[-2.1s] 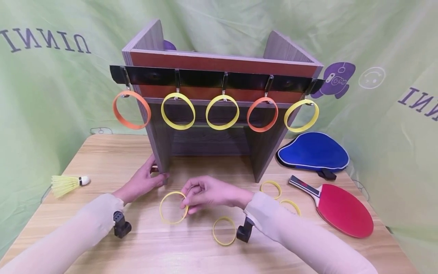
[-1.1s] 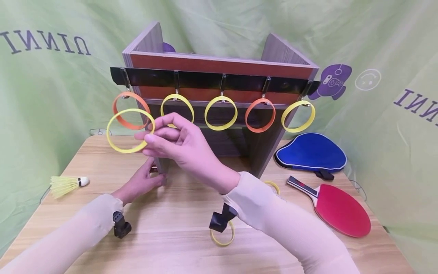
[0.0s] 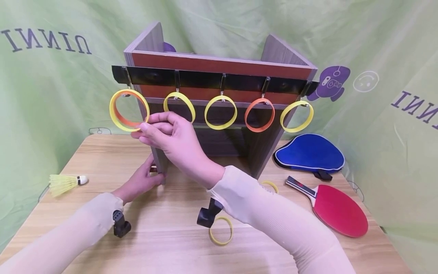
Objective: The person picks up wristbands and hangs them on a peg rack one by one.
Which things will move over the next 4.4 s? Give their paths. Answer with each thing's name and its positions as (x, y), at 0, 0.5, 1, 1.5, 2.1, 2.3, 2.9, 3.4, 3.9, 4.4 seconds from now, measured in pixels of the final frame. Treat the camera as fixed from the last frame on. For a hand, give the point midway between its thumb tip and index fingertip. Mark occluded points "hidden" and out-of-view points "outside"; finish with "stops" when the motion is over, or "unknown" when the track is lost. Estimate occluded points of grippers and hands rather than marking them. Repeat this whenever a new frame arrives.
yellow wristband: (220, 231) (220, 231) (220, 231) (220, 231) (222, 230) (222, 231) (225, 232) (221, 232) (209, 209) (194, 173)
right hand: (142, 125) (148, 131) (169, 171) (212, 202) (223, 222) (225, 222) (229, 225) (228, 226) (218, 205) (206, 169)

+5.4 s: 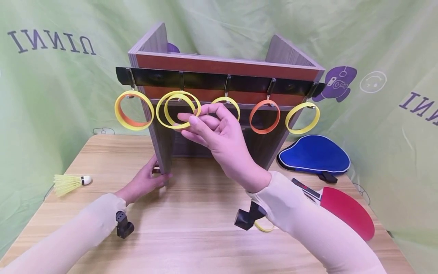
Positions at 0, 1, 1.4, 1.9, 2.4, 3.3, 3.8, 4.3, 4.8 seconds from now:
yellow wristband: (265, 220) (265, 220) (265, 220) (265, 220) (265, 220) (266, 220) (266, 221) (260, 225) (250, 215)
right hand: (192, 118) (193, 127) (196, 133) (217, 160) (251, 193) (264, 213) (265, 213) (265, 219) (259, 213)

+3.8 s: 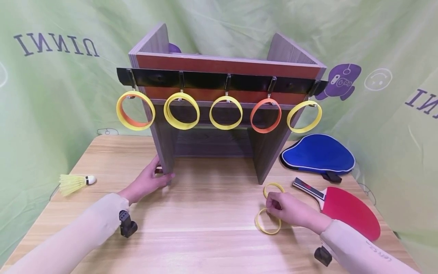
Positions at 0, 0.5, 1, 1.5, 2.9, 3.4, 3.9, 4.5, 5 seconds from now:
yellow wristband: (268, 221) (262, 225) (252, 215) (238, 192) (228, 110) (225, 114) stops
right hand: (267, 213) (268, 219) (262, 213) (250, 193) (239, 119) (233, 125) (233, 134) (264, 181) (292, 200)

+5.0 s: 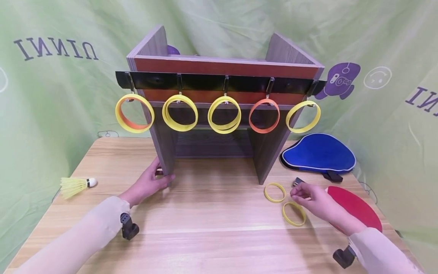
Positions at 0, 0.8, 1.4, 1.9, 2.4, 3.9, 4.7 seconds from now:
yellow wristband: (294, 214) (293, 216) (294, 219) (287, 219) (265, 179) (268, 115) (263, 115)
right hand: (293, 200) (298, 210) (301, 215) (293, 215) (277, 178) (274, 125) (275, 141)

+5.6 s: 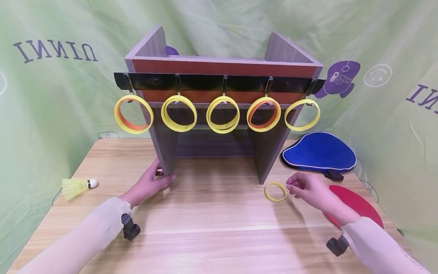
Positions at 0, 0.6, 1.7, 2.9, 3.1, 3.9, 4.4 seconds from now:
yellow wristband: (276, 192) (276, 192) (278, 204) (287, 174) (291, 166) (312, 115) (306, 116)
right hand: (288, 190) (285, 195) (284, 199) (297, 173) (302, 166) (324, 116) (314, 118)

